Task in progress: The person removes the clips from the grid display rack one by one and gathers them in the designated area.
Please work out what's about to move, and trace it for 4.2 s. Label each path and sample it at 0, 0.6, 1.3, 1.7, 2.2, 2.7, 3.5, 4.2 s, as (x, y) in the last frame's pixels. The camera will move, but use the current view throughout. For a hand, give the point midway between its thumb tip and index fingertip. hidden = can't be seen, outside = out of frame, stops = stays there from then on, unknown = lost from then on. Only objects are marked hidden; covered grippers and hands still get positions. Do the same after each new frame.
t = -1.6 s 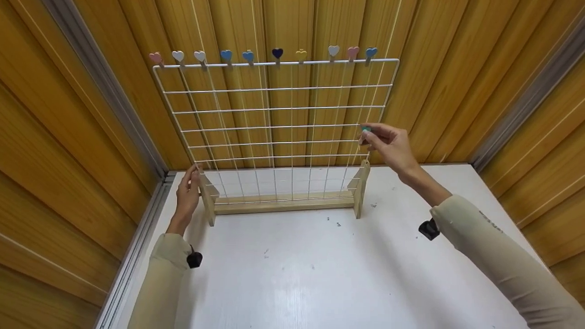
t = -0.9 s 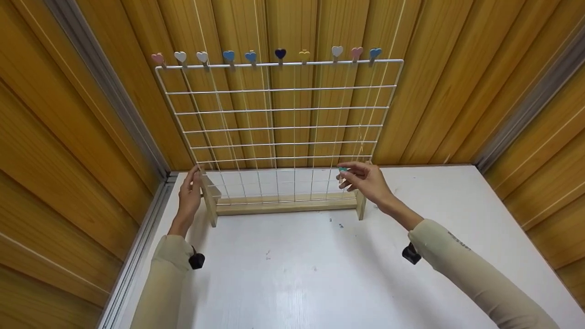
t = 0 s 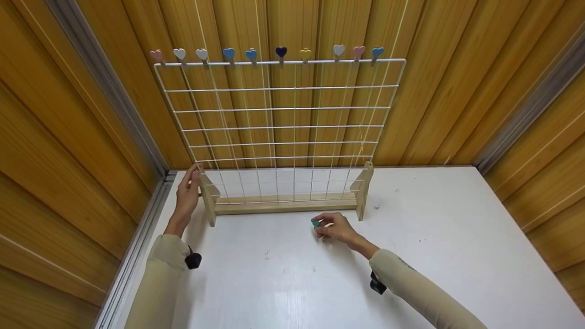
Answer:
green heart clip: (315, 225) (313, 234) stops
right hand: (320, 228) (317, 238) (320, 235) (333, 227) (354, 173) (376, 119) (387, 44) (379, 50)

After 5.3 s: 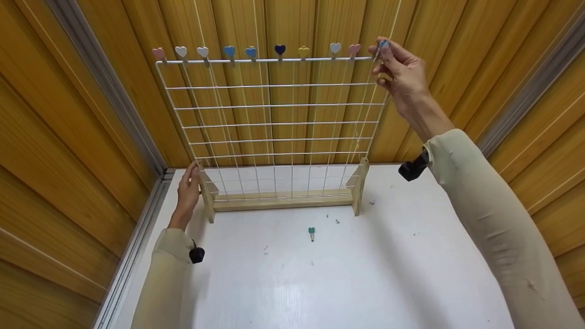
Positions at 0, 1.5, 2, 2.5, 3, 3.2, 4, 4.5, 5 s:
blue heart clip: (383, 46) (344, 170) (334, 201) (332, 222) (328, 231) (324, 229) stops
right hand: (384, 45) (346, 173) (338, 203) (335, 225) (330, 233) (328, 232) (334, 221) (369, 178) (372, 140)

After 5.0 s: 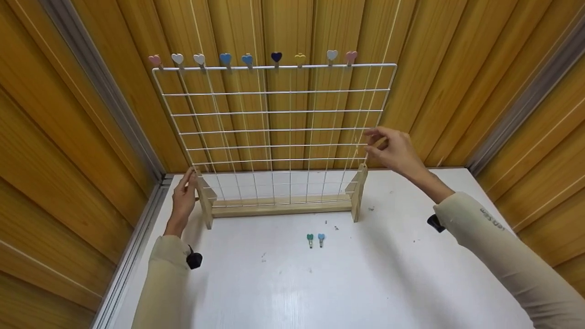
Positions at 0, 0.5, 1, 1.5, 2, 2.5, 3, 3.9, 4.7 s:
pink heart clip: (351, 57) (351, 57) (351, 57) (352, 59) (352, 58) (352, 57) (379, 54) (371, 100) (360, 152)
right hand: (370, 146) (366, 111) (360, 74) (352, 57) (356, 59) (355, 53) (382, 51) (371, 109) (361, 160)

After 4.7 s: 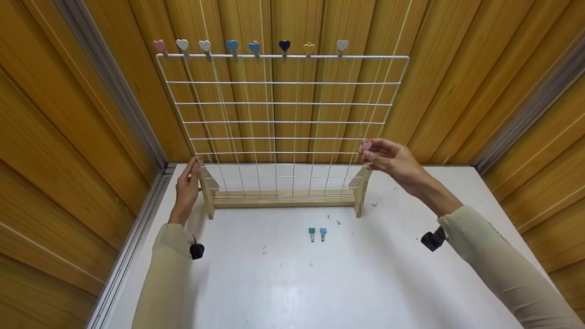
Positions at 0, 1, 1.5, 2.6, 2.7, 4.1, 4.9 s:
pink heart clip: (367, 146) (337, 225) (333, 232) stops
right hand: (367, 155) (339, 229) (335, 234) (348, 212) (349, 207) (346, 49) (345, 49)

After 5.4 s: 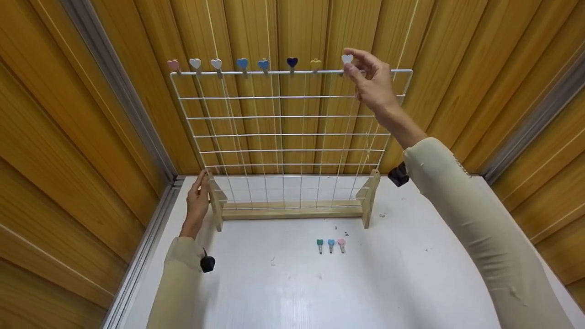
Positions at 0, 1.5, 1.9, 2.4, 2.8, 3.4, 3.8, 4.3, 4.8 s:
white heart clip: (347, 59) (351, 62) (350, 63) (349, 64) (356, 59) (375, 93) (384, 124) (393, 156) (377, 195)
right hand: (347, 62) (349, 61) (349, 61) (348, 61) (358, 55) (376, 92) (386, 122) (394, 161) (380, 200)

